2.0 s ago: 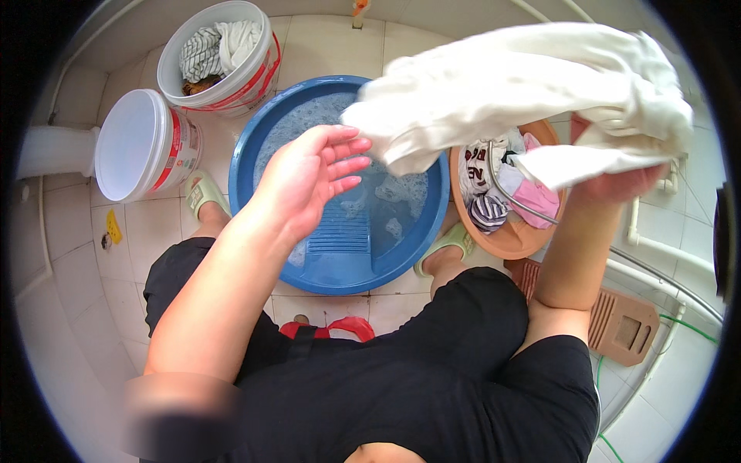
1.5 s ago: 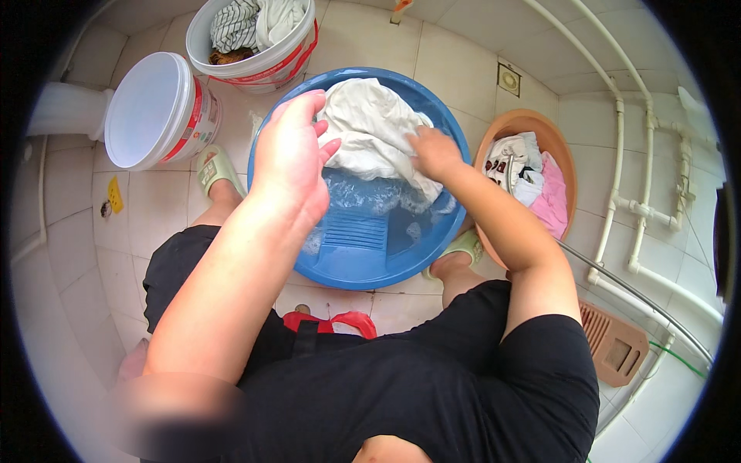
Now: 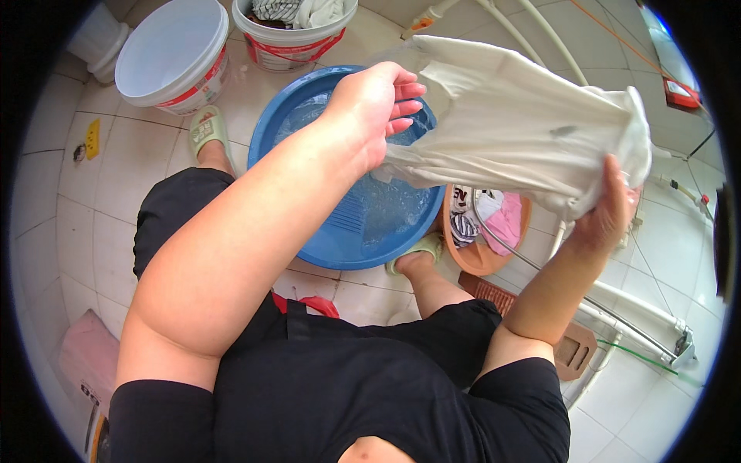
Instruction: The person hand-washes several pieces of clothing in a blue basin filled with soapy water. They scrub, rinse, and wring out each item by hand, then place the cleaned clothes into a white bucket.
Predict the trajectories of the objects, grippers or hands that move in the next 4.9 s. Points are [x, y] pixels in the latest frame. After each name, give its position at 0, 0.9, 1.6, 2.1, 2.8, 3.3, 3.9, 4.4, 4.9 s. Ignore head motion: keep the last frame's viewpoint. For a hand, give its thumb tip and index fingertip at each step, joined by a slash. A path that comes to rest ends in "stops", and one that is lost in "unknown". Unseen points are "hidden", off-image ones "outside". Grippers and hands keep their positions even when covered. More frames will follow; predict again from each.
plain white garment: [521, 127] [374, 155] [404, 175] [541, 150] [387, 178] [362, 131] [379, 157] [411, 180] [458, 148]
left hand: [410, 74]/[415, 81] [387, 86]/[399, 96] [412, 88]/[420, 98] [396, 68]/[406, 77] [378, 78]/[391, 89] [379, 90]/[393, 102] [393, 96]/[403, 107] [400, 87]/[412, 96] [392, 76]/[406, 86]
right hand: [604, 157]/[612, 132] [387, 195]/[388, 180] [426, 165]/[420, 158] [644, 173]/[615, 121] [388, 164]/[399, 160] [364, 164]/[372, 152] [370, 185]/[380, 188] [435, 171]/[427, 161] [490, 130]/[476, 118]

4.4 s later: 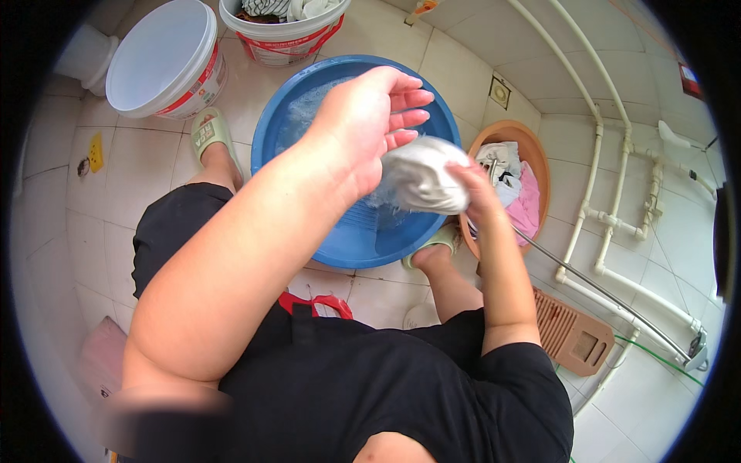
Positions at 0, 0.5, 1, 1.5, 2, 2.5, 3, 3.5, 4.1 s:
plain white garment: [423, 174] [472, 139] [400, 141] [396, 143] [404, 153] [551, 139] [434, 143] [406, 153] [502, 160]
left hand: [400, 77]/[416, 86] [390, 66]/[407, 76] [388, 83]/[404, 92] unknown
right hand: [449, 164]/[439, 153] [506, 119]/[490, 106] [393, 169]/[400, 155] [389, 192]/[393, 186] [393, 180]/[393, 177] [663, 206]/[643, 140] [443, 144]/[459, 126] [389, 202]/[385, 188] [550, 160]/[543, 148]

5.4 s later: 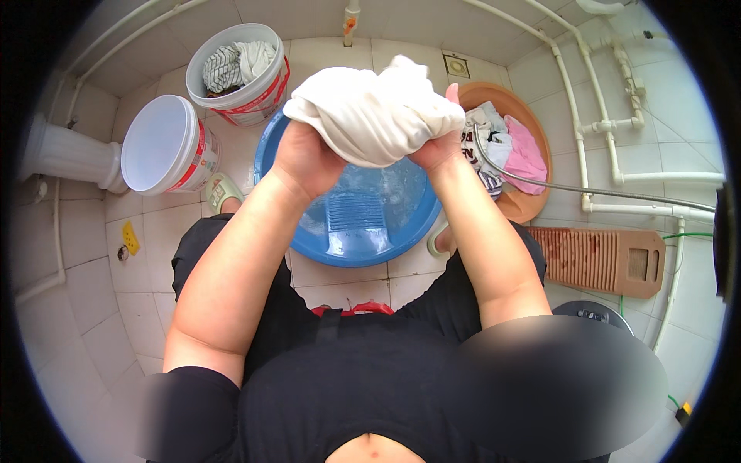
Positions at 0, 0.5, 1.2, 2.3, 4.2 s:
plain white garment: [373, 113] [353, 135] [354, 120] [357, 132] [479, 61]
left hand: [317, 85]/[354, 80] [295, 79]/[335, 72] [311, 90]/[331, 83] [310, 96]/[319, 100] [316, 76]/[333, 80]
right hand: [457, 87]/[403, 75] [381, 114]/[353, 116] [388, 85]/[394, 87] [408, 111]/[412, 131] outside

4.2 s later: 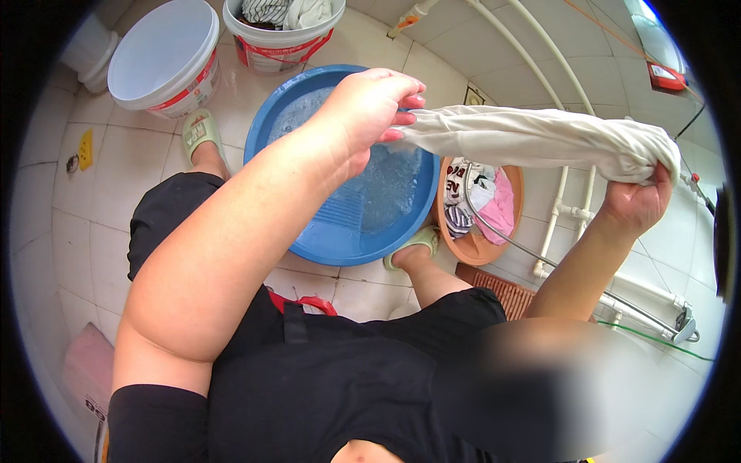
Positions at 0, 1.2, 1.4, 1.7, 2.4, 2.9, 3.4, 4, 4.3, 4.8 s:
plain white garment: [538, 139] [377, 171] [416, 159] [508, 119] [423, 163] [382, 129] [371, 132] [377, 137] [362, 160] [360, 170]
left hand: [417, 79]/[422, 89] [420, 104]/[422, 115] [404, 138]/[399, 130] [383, 174]/[384, 116] [450, 232]/[471, 187] [375, 64]/[411, 86] [390, 67]/[435, 76] [397, 90]/[405, 105] [400, 123]/[403, 137] [406, 144]/[399, 158]
right hand: [662, 161]/[657, 131] [387, 184]/[384, 182] [462, 142]/[446, 134] [652, 190]/[646, 156] [455, 159]/[412, 145] [476, 153]/[443, 127] [454, 156]/[395, 145] [456, 155]/[457, 153] [427, 185]/[439, 183] [410, 207]/[428, 214]

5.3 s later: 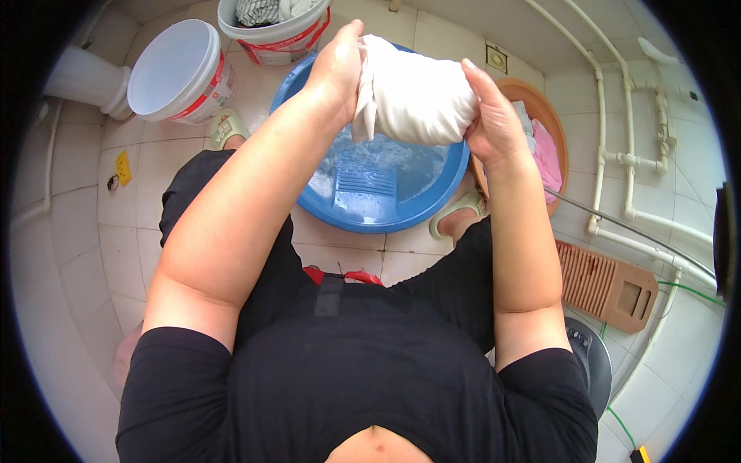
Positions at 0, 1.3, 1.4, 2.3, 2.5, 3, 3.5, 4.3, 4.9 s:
plain white garment: [415, 98] [278, 7] [278, 7] [278, 7] [278, 7] [278, 7] [278, 7] [278, 7] hidden
navy and white striped garment: [503, 178] [503, 178] [503, 178] [507, 150] [484, 107] [416, 113] [425, 115] [453, 21] [420, 128]
left hand: [359, 25]/[382, 42] [419, 58]/[419, 63] [427, 65]/[425, 69] [438, 93]/[437, 103] [441, 91]/[439, 101] [437, 106]/[435, 115] [427, 100]/[423, 108] [371, 1]/[386, 16] [367, 11]/[386, 24]
right hand: [471, 62]/[450, 66] [507, 89]/[501, 92] [537, 115]/[532, 116] [520, 144]/[522, 143] [484, 105]/[483, 100] [409, 148]/[405, 134] [408, 158]/[411, 146] [554, 11]/outside [427, 126]/[432, 109]

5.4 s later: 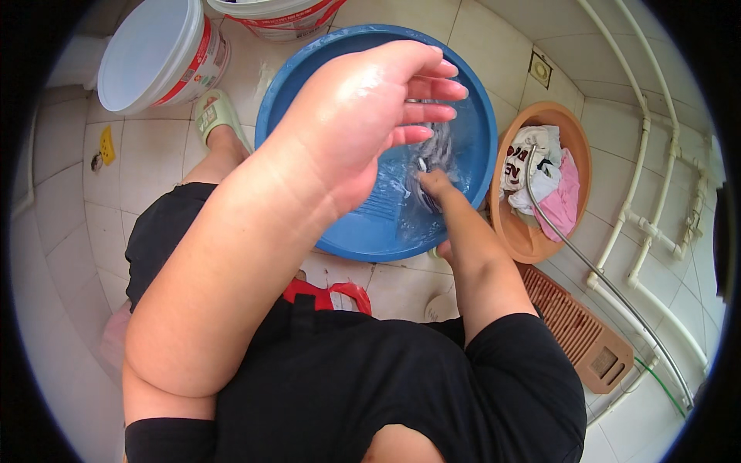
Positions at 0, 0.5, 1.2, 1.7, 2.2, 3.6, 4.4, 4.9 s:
navy and white striped garment: [431, 162] [500, 84] [432, 143] [431, 149] [451, 156] [435, 141] outside outside
left hand: [436, 50]/[453, 77] [432, 53]/[456, 76] [423, 51]/[441, 74] [429, 63]/[448, 83] [446, 65]/[464, 85] [416, 65]/[442, 83] [449, 134]/[445, 99] [448, 157]/[445, 140]
right hand: [410, 175]/[424, 177] [571, 59]/[554, 45] [419, 174]/[424, 151] [425, 158]/[440, 135] [476, 112]/[463, 112] [421, 176]/[431, 160] [542, 160]/[539, 136] [616, 272]/[626, 221]

